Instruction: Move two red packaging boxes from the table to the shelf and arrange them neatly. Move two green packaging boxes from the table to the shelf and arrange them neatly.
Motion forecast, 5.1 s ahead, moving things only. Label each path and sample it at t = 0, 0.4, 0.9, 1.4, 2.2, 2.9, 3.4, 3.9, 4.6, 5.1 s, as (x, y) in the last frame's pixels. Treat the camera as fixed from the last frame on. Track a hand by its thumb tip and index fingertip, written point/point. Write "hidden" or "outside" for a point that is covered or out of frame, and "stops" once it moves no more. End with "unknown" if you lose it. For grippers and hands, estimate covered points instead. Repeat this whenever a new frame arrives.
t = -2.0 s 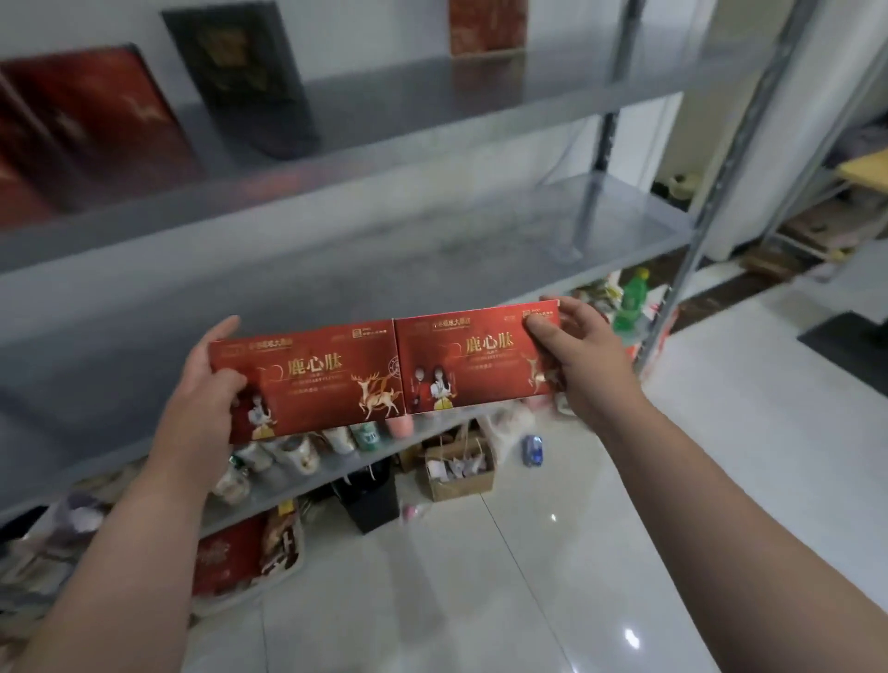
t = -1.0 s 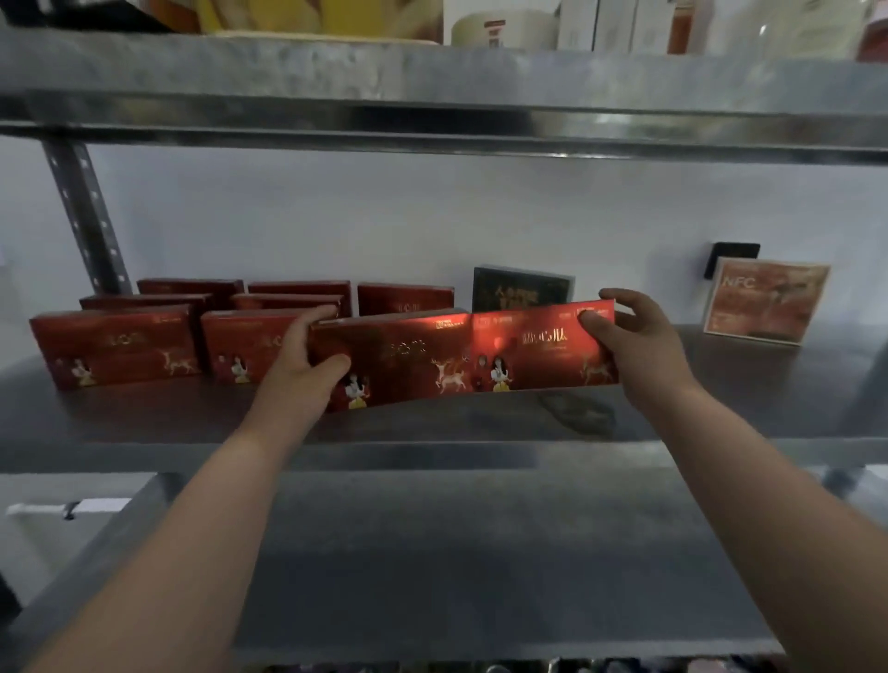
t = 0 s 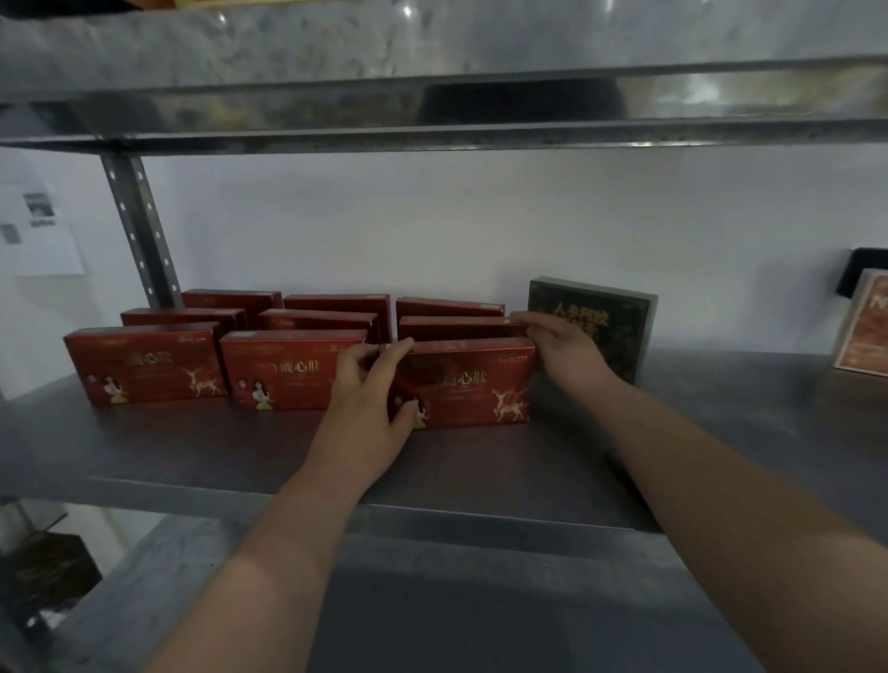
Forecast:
left hand: (415, 401)/(410, 336) (416, 401)/(397, 332) (442, 483)/(441, 441) outside unknown
right hand: (531, 324)/(511, 318) (529, 309)/(517, 310) (561, 457)/(566, 438) outside unknown

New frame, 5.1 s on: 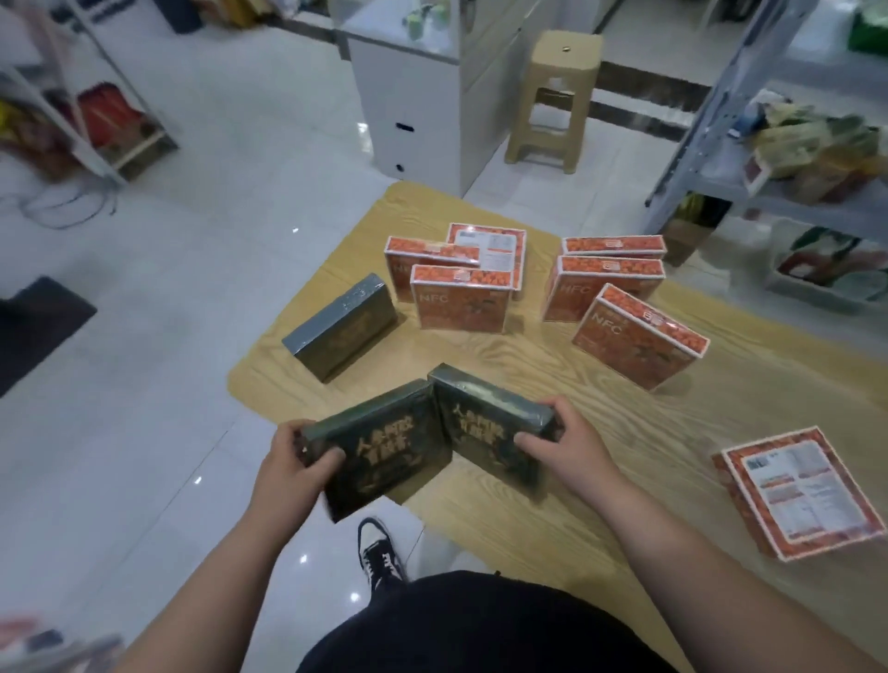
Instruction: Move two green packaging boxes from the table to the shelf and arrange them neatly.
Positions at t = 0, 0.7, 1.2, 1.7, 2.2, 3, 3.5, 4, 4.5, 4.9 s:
dark green box with gold lettering: (380, 447) outside outside outside hidden hidden hidden hidden hidden hidden
dark green box with gold lettering: (490, 426) (232, 547) outside outside hidden hidden hidden hidden hidden hidden
left hand: (339, 449)/(322, 429) outside outside unknown
right hand: (514, 436)/(525, 411) (214, 493)/(223, 495) outside outside unknown

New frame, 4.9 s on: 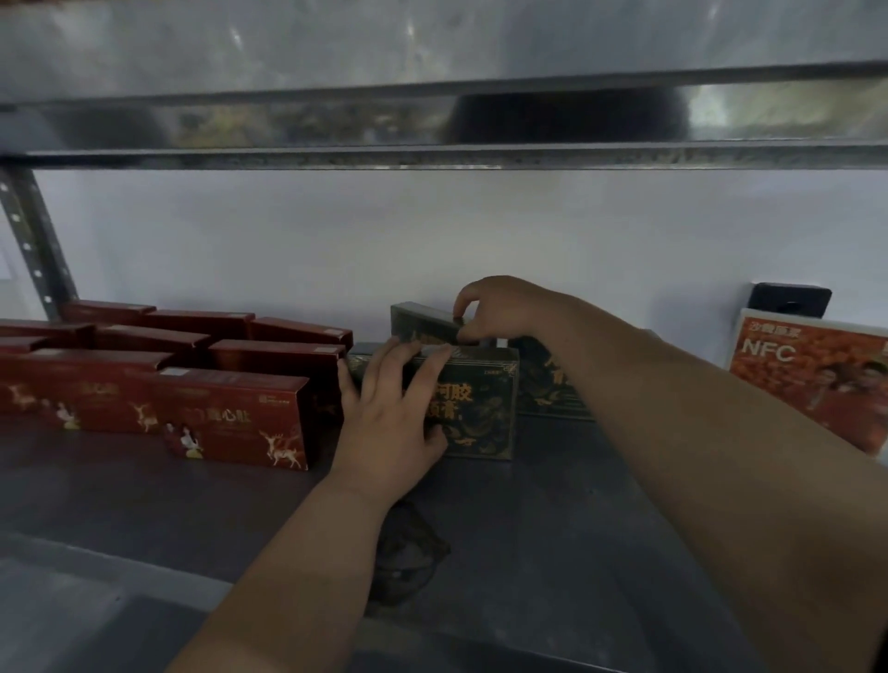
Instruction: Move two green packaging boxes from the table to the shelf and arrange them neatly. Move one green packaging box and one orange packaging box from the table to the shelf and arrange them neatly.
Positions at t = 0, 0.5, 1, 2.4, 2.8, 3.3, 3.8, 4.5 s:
dark green box with gold lettering: (552, 384) (552, 384) (577, 377) (609, 393) stops
left hand: (435, 429)/(441, 347) (433, 429)/(441, 346) (428, 426)/(437, 348) outside unknown
right hand: (457, 335)/(453, 318) (468, 331)/(455, 315) (540, 367)/(532, 324) unknown

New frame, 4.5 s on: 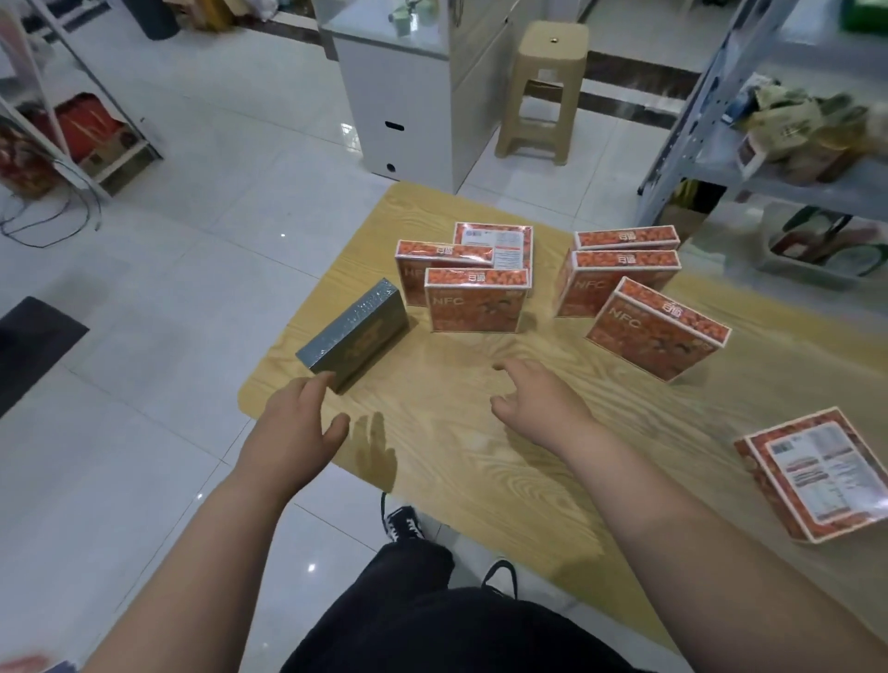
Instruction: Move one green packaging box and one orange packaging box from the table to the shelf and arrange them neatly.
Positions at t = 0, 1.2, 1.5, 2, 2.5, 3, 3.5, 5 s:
dark green box with gold lettering: (354, 336) (377, 386) (348, 466) outside outside hidden hidden hidden
orange NFC box: (476, 300) (478, 361) (463, 410) (254, 520) outside outside hidden hidden
left hand: (343, 412)/(332, 373) (350, 430)/(346, 401) (308, 470)/(286, 460) outside outside unknown
right hand: (494, 397)/(495, 364) (506, 391)/(520, 368) (496, 406)/(501, 382) (251, 464)/(229, 475) outside outside unknown

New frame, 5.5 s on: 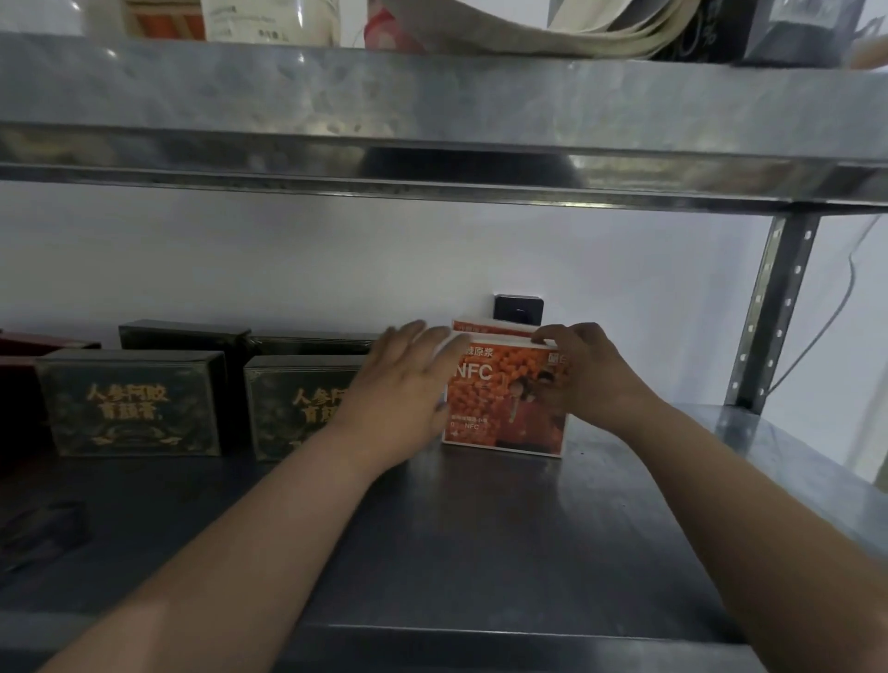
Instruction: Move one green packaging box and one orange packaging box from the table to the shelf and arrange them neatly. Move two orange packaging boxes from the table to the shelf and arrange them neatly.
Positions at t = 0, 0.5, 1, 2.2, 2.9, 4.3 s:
orange NFC box: (508, 395) (526, 385) (548, 384) hidden hidden hidden
left hand: (443, 405)/(458, 334) (492, 390)/(500, 327) (506, 399)/(504, 327) outside unknown
right hand: (534, 389)/(536, 339) (542, 338)/(538, 333) (552, 312)/(544, 314) outside unknown

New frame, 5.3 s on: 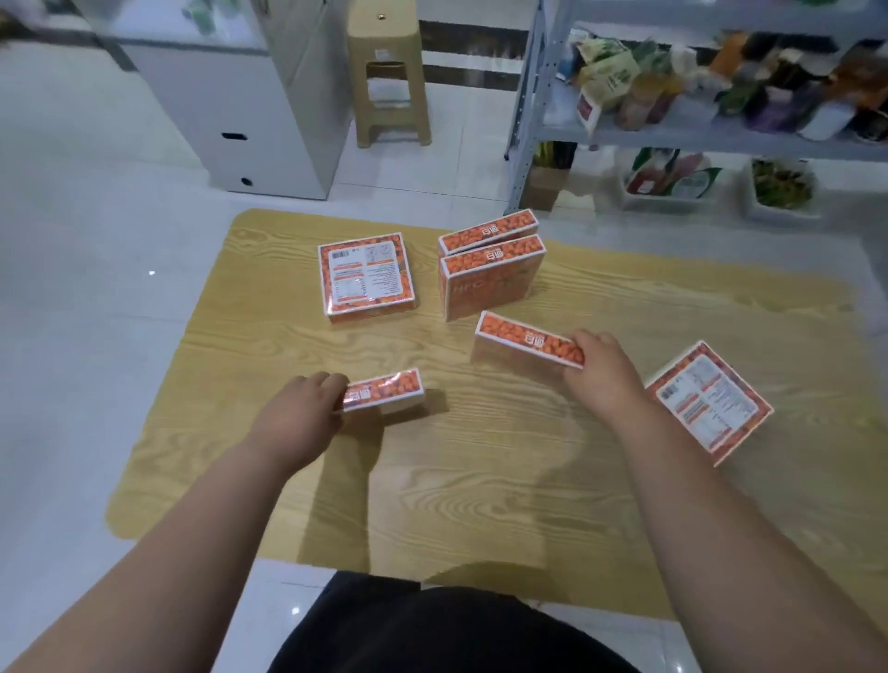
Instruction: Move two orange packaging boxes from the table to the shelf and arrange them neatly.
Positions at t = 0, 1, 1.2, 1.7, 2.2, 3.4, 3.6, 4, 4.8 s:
orange NFC box: (377, 395) outside outside outside hidden hidden hidden hidden hidden
orange NFC box: (527, 352) outside outside outside hidden hidden hidden hidden hidden
left hand: (333, 423)/(337, 396) outside outside unknown
right hand: (569, 372)/(564, 338) (132, 583)/(144, 604) outside outside unknown

